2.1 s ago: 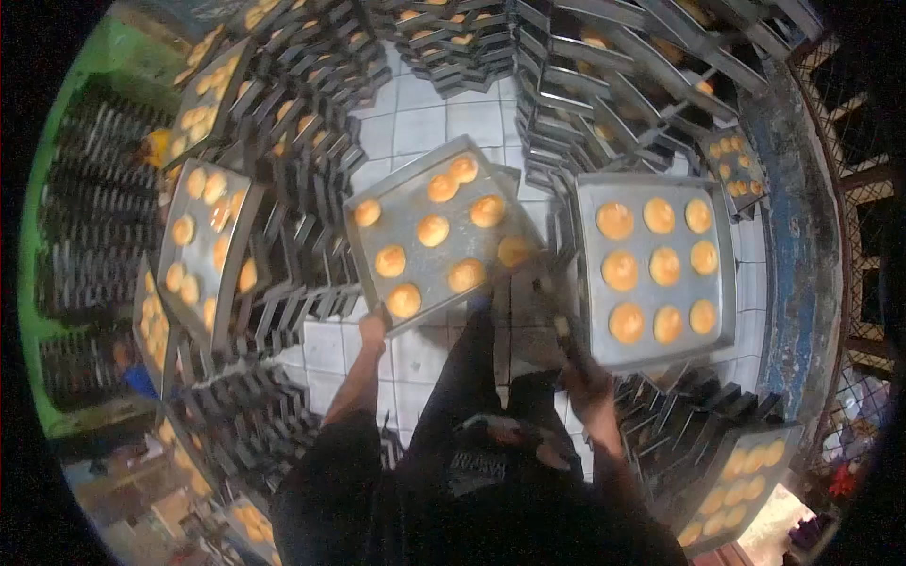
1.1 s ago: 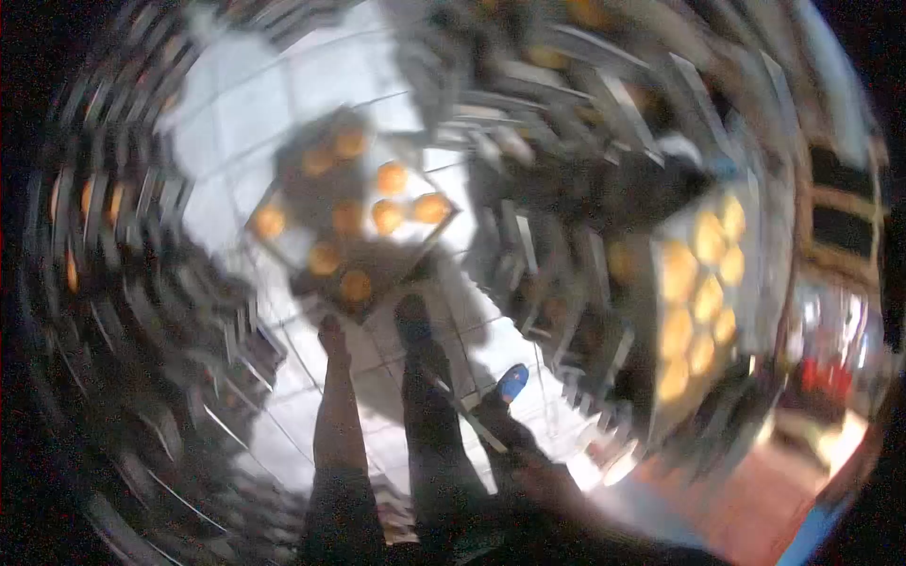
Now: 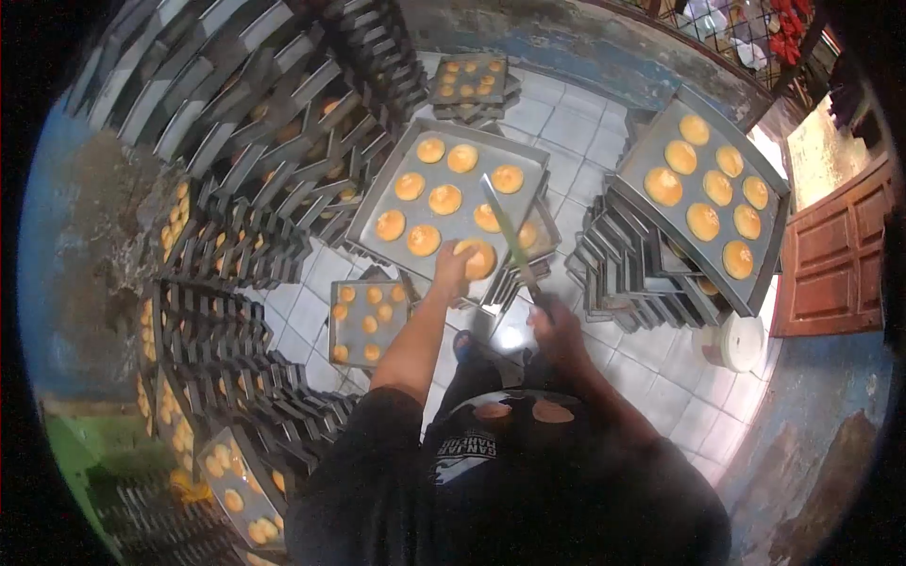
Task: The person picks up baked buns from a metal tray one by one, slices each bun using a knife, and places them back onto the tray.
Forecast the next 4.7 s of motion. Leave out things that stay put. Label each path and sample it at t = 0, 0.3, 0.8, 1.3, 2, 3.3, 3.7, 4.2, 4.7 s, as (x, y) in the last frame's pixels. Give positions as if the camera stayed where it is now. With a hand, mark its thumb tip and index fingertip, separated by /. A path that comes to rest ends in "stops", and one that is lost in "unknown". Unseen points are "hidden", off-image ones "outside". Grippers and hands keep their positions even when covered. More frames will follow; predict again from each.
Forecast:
long knife: (511, 241) (461, 225) (456, 224) (485, 232) (508, 263) (500, 290) (507, 308) (443, 217) (485, 212)
round golden bun: (476, 259) (428, 221) (438, 192) (469, 213) (463, 222) (451, 236) (464, 254) stops
round golden bun: (423, 241) (423, 241) (423, 241) (423, 241) (423, 241) (423, 241) (424, 239) (414, 212) (463, 209)
left hand: (480, 248)/(472, 247) (398, 206)/(422, 197) (405, 169)/(428, 168) (448, 182)/(461, 187) (435, 192)/(457, 196) (420, 214)/(442, 217) (424, 230)/(410, 231) (397, 197)/(411, 194) (439, 182)/(454, 182)
right hand: (535, 310)/(538, 303) (488, 284)/(492, 256) (484, 284)/(492, 254) (507, 291)/(515, 259) (535, 307)/(532, 276) (539, 346)/(537, 322) (520, 346)/(524, 331) (472, 269)/(473, 250) (513, 267)/(515, 240)

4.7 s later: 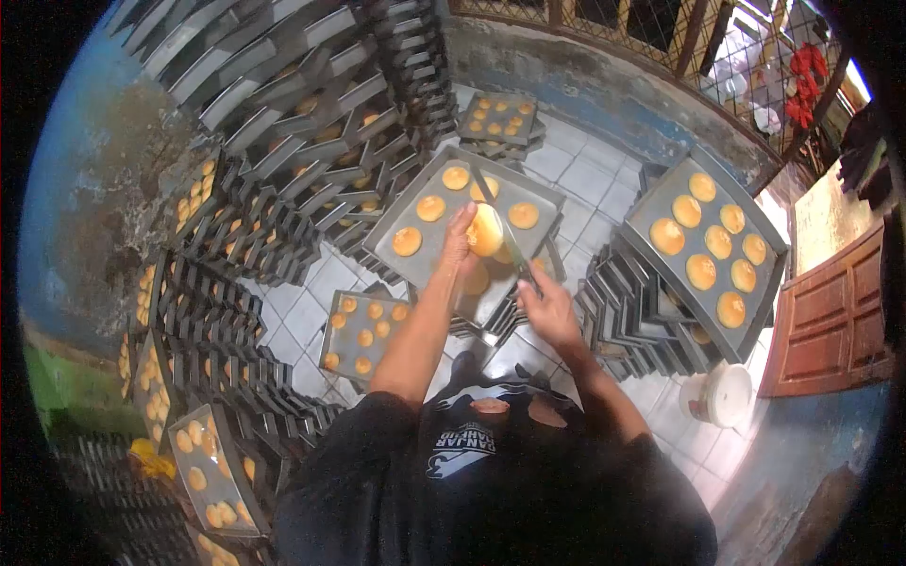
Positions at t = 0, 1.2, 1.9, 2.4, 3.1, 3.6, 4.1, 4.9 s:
long knife: (505, 233) (480, 249) (462, 261) (508, 340) (460, 241) (463, 244) (479, 245) (496, 278)
round golden bun: (484, 231) (471, 245) (466, 256) (440, 261) stops
round golden bun: (406, 241) (406, 241) (406, 241) (405, 240) (426, 225) (437, 210) (454, 224) (455, 239)
left hand: (467, 202)/(479, 205) (458, 215)/(467, 218) (445, 230)/(458, 234) (410, 225)/(411, 229) (401, 205)/(417, 205) (405, 188)/(429, 190) (434, 194)/(448, 201) (428, 205)/(449, 210)
right hand: (524, 287)/(528, 263) (495, 290)/(495, 271) (484, 302)/(479, 286) (519, 377)/(519, 366) (481, 294)/(482, 272) (493, 299)/(496, 272) (506, 299)/(508, 273) (520, 314)/(519, 293)

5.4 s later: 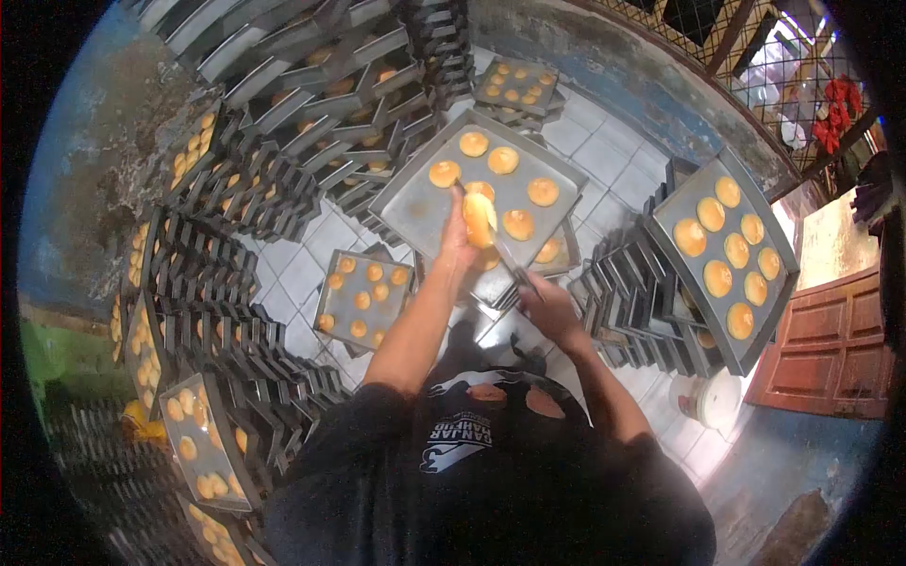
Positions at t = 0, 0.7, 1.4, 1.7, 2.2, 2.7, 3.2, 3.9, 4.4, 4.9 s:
long knife: (497, 243) (464, 246) (503, 279) (507, 232) (496, 218) (522, 221) (534, 243) (551, 243) (545, 281) (487, 254)
round golden bun: (478, 219) (443, 212) (406, 218) stops
round golden bun: (444, 173) (444, 173) (449, 174) (452, 167) (463, 178) (497, 194) (498, 199) (526, 223) (506, 222) (459, 203)
left hand: (450, 186)/(480, 193) (409, 189)/(438, 190) (458, 163)/(438, 169) (444, 152)/(448, 155) (436, 155)/(461, 155) (473, 161)/(493, 171) (484, 164)/(500, 170) (516, 188)/(527, 198) (488, 188)/(505, 194) (431, 177)/(455, 183)
right hand: (525, 291)/(521, 270) (478, 276)/(474, 253) (513, 322)/(516, 312) (523, 294)/(523, 277) (523, 288)/(530, 260) (543, 289)/(548, 263) (552, 298)/(553, 271) (565, 287)/(563, 261) (564, 323)/(560, 298) (521, 302)/(516, 292)

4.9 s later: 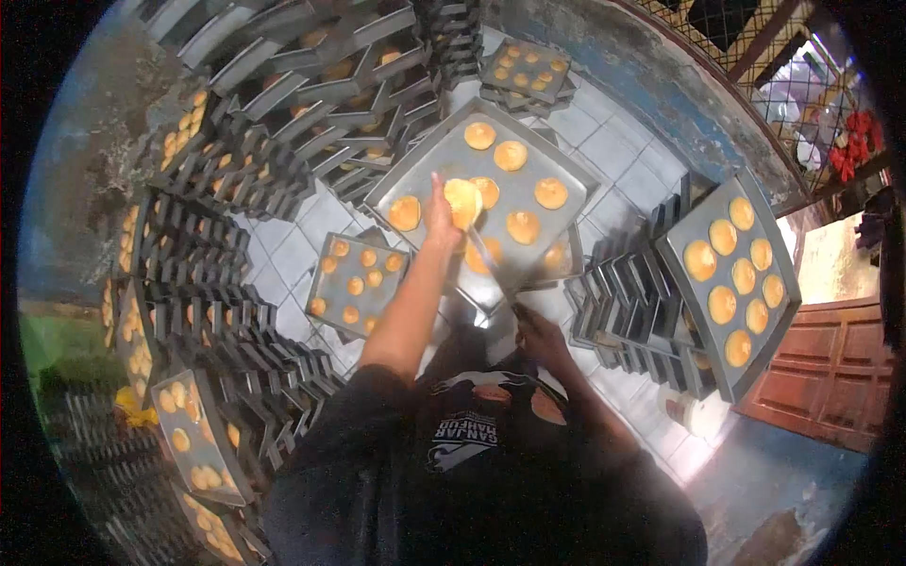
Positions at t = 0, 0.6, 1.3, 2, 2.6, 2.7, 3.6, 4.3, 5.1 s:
long knife: (490, 266) (533, 262) (522, 235) (543, 248) (533, 218) (534, 228) (495, 229) (567, 287) (566, 254)
round golden bun: (462, 202) (430, 190) stops
round golden bun: (486, 192) (484, 197) (484, 190) (507, 198) (525, 219) (516, 212) (485, 213) (462, 198) (462, 198)
round golden bun: (522, 226) (522, 226) (522, 226) (522, 226) (522, 226) (522, 226) (522, 226) (530, 239) (527, 199)
left hand: (433, 176)/(459, 183) (491, 200)/(479, 183) (465, 158)/(485, 162) (484, 155)/(510, 170) (505, 177)/(527, 194) (493, 168)/(517, 185) (456, 180)/(484, 189) (538, 247)/(529, 221) (509, 164)/(531, 168)
right hand: (522, 321)/(518, 308) (542, 306)/(543, 296) (549, 301)/(554, 272) (559, 305)/(562, 278) (552, 275)/(555, 249) (552, 279)/(550, 256) (514, 273)/(511, 256) (568, 340)/(570, 326) (581, 326)/(586, 297)

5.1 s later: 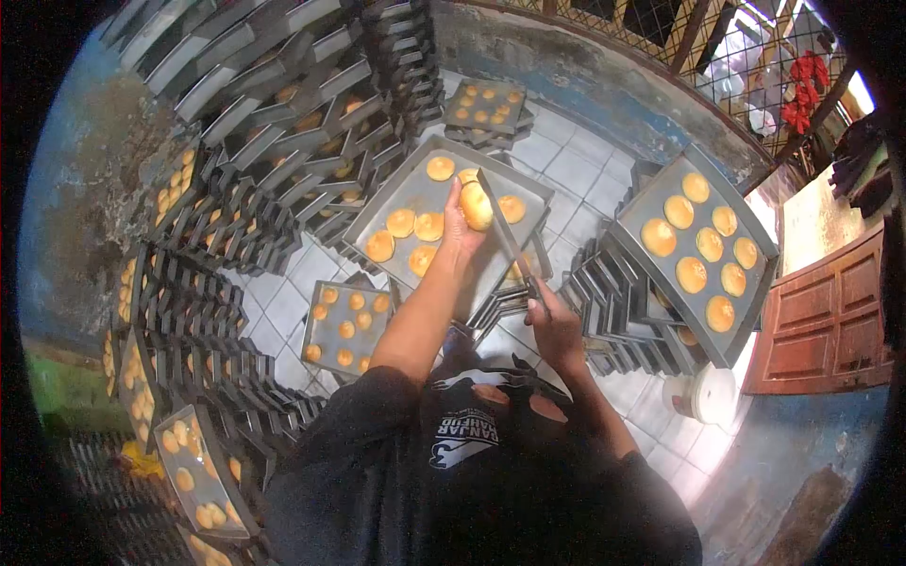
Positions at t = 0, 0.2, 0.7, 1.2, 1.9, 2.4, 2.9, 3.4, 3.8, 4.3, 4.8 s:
long knife: (510, 241) (523, 222) (511, 226) (513, 259) (504, 275) (509, 295) (526, 292) (546, 227) (516, 204) (522, 222) (524, 216)
round golden bun: (476, 207) (503, 217) (492, 214) (490, 228) (484, 239) (486, 237) stops
round golden bun: (511, 209) (511, 209) (511, 209) (511, 209) (511, 209) (511, 209) (512, 212) (510, 180) (477, 181) (488, 186) (493, 189)
left hand: (455, 178)/(475, 179) (483, 183)/(506, 191) (474, 179)/(492, 188) (473, 191)/(489, 202) (459, 204)/(484, 215) (466, 206)/(488, 220) (517, 203)/(506, 193) (509, 172)/(506, 160) (445, 157)/(474, 161) (461, 158)/(486, 164) (479, 158)/(492, 162)
right hand: (535, 302)/(538, 278) (539, 279)/(542, 255) (534, 287)/(537, 263) (534, 305)/(535, 285) (518, 304)/(515, 290) (523, 327)/(521, 314) (530, 343)/(534, 332) (556, 294)/(556, 279) (541, 286)/(546, 261) (543, 293)/(548, 267) (542, 283)/(541, 263)

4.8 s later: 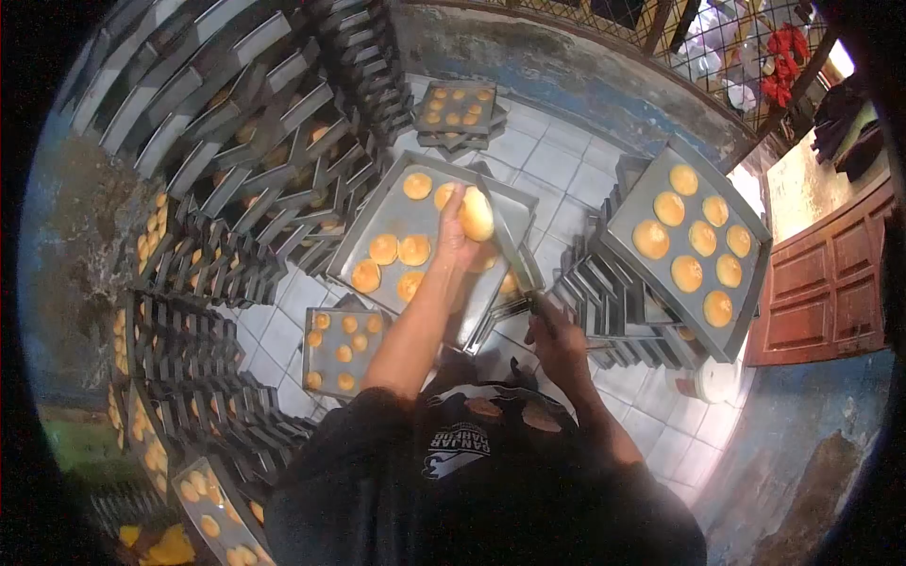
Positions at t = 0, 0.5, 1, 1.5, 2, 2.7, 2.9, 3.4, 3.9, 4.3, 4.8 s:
long knife: (512, 248) (520, 245) (517, 250) (506, 251) (499, 269) (529, 303) (524, 306) (489, 231) (477, 244) (489, 232) (497, 247)
round golden bun: (476, 214) (503, 248) (505, 255) (496, 244) (476, 228) (501, 220) stops
round golden bun: (446, 197) (446, 197) (446, 197) (446, 197) (446, 197) (446, 197) (450, 195) (447, 203) (440, 206) (462, 214) (472, 230)
left hand: (458, 185)/(472, 188) (502, 220)/(502, 221) (500, 226)/(507, 227) (486, 214)/(496, 218) (453, 195)/(473, 199) (465, 178)/(465, 181) (455, 187)/(442, 185) (436, 189)/(444, 189) (412, 182)/(433, 182) (442, 187)/(460, 192) (457, 198)/(468, 203)
right hand: (538, 318)/(535, 295) (543, 304)/(541, 287) (537, 306)/(534, 283) (526, 301)/(523, 279) (517, 306)/(515, 288) (537, 353)/(539, 346) (530, 358)/(534, 348) (510, 291)/(510, 276) (511, 307)/(511, 280) (527, 301)/(527, 274) (522, 309)/(523, 283)

